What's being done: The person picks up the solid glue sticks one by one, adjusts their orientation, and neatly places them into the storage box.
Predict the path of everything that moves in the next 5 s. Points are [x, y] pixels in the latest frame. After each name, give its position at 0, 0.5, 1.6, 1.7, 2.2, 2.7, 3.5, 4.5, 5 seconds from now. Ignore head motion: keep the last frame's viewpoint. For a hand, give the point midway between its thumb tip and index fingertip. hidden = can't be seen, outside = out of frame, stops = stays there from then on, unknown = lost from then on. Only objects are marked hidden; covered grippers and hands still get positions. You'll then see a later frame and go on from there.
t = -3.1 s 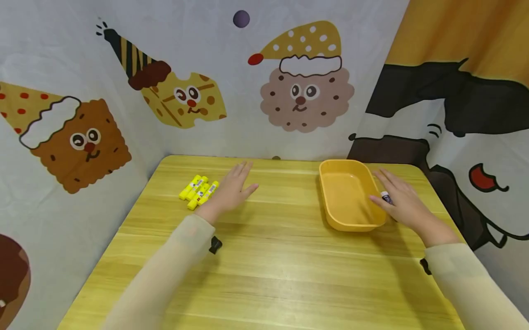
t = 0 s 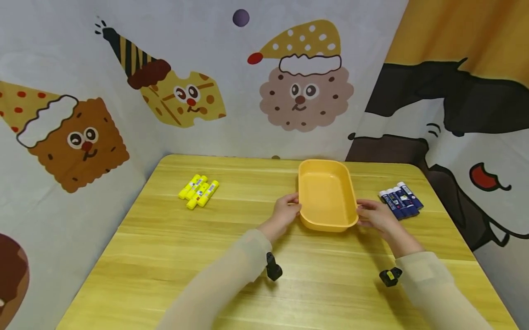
orange plastic storage box: [327, 195] [315, 196] [297, 197] stops
left hand: [302, 200] [289, 201] [271, 199] [270, 199] [270, 210] [270, 212] [264, 200] [255, 198] [258, 204]
right hand: [359, 205] [345, 207] [327, 205] [330, 196] [328, 165] [322, 167] [333, 180] stops

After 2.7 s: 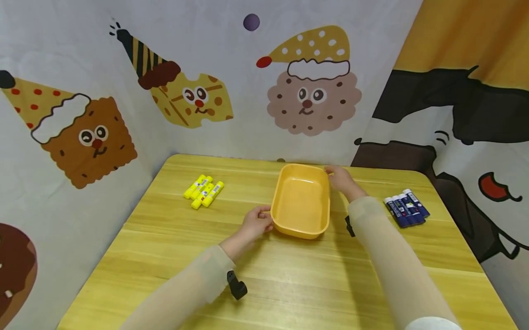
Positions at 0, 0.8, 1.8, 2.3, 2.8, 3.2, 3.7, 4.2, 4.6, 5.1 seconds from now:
left hand: [274, 215] [269, 202] [260, 200] [263, 206] [263, 197] [264, 194] [263, 200] [263, 192] stops
right hand: [328, 171] [339, 184] [338, 182] [338, 184] [345, 197] [346, 202] [345, 200] [345, 199] [346, 199] [350, 197]

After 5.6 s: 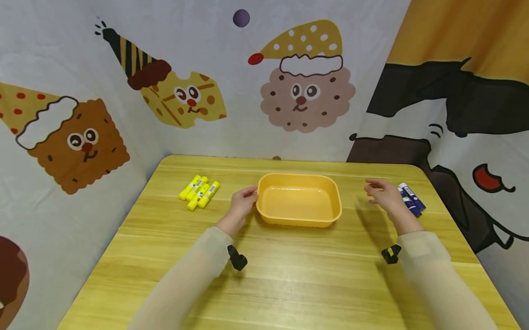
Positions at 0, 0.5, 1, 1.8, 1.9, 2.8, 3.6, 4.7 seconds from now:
blue glue stick with white end: [413, 196] [413, 196] [413, 196] [410, 195] [409, 195] [411, 180] [387, 178] [361, 186]
right hand: [369, 183] [410, 179] [421, 189] [422, 195] [421, 196] [418, 181] [394, 178] [364, 181]

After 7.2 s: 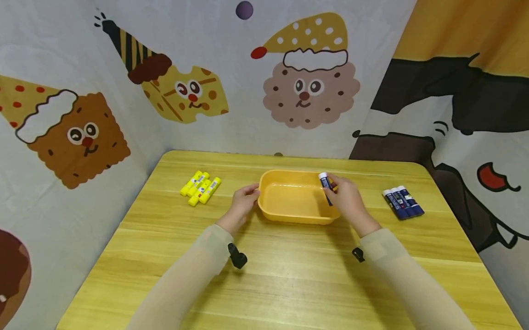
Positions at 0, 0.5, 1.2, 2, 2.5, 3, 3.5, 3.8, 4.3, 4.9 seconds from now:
blue glue stick with white end: [327, 189] [317, 189] [319, 192] [315, 198] [319, 201] [321, 203] hidden hidden hidden [329, 203]
right hand: [327, 180] [320, 179] [322, 183] [316, 189] [320, 193] [322, 192] [326, 198] [326, 198] [317, 190] [328, 171]

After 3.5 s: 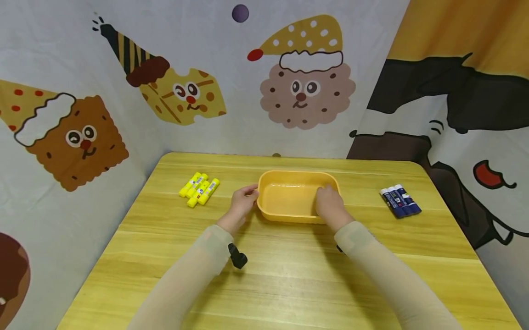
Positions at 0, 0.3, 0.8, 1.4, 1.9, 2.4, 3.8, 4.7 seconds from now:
right hand: [324, 198] [324, 198] [315, 189] [325, 171] [362, 164] [393, 171] [410, 189] [412, 193]

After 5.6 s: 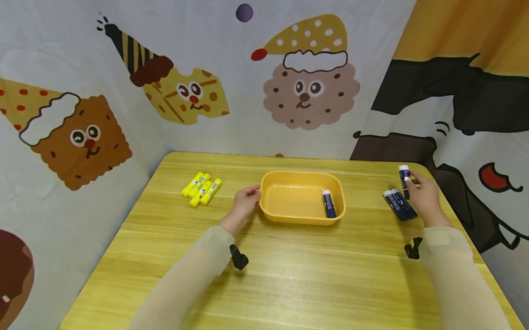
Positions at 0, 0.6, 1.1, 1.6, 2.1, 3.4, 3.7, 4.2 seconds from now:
blue glue stick with white end: [407, 182] [393, 179] [382, 177] [371, 176] [361, 176] [336, 180] [333, 182] [325, 185]
right hand: [414, 174] [400, 171] [388, 168] [377, 167] [364, 168] [338, 176] [334, 177] [326, 179]

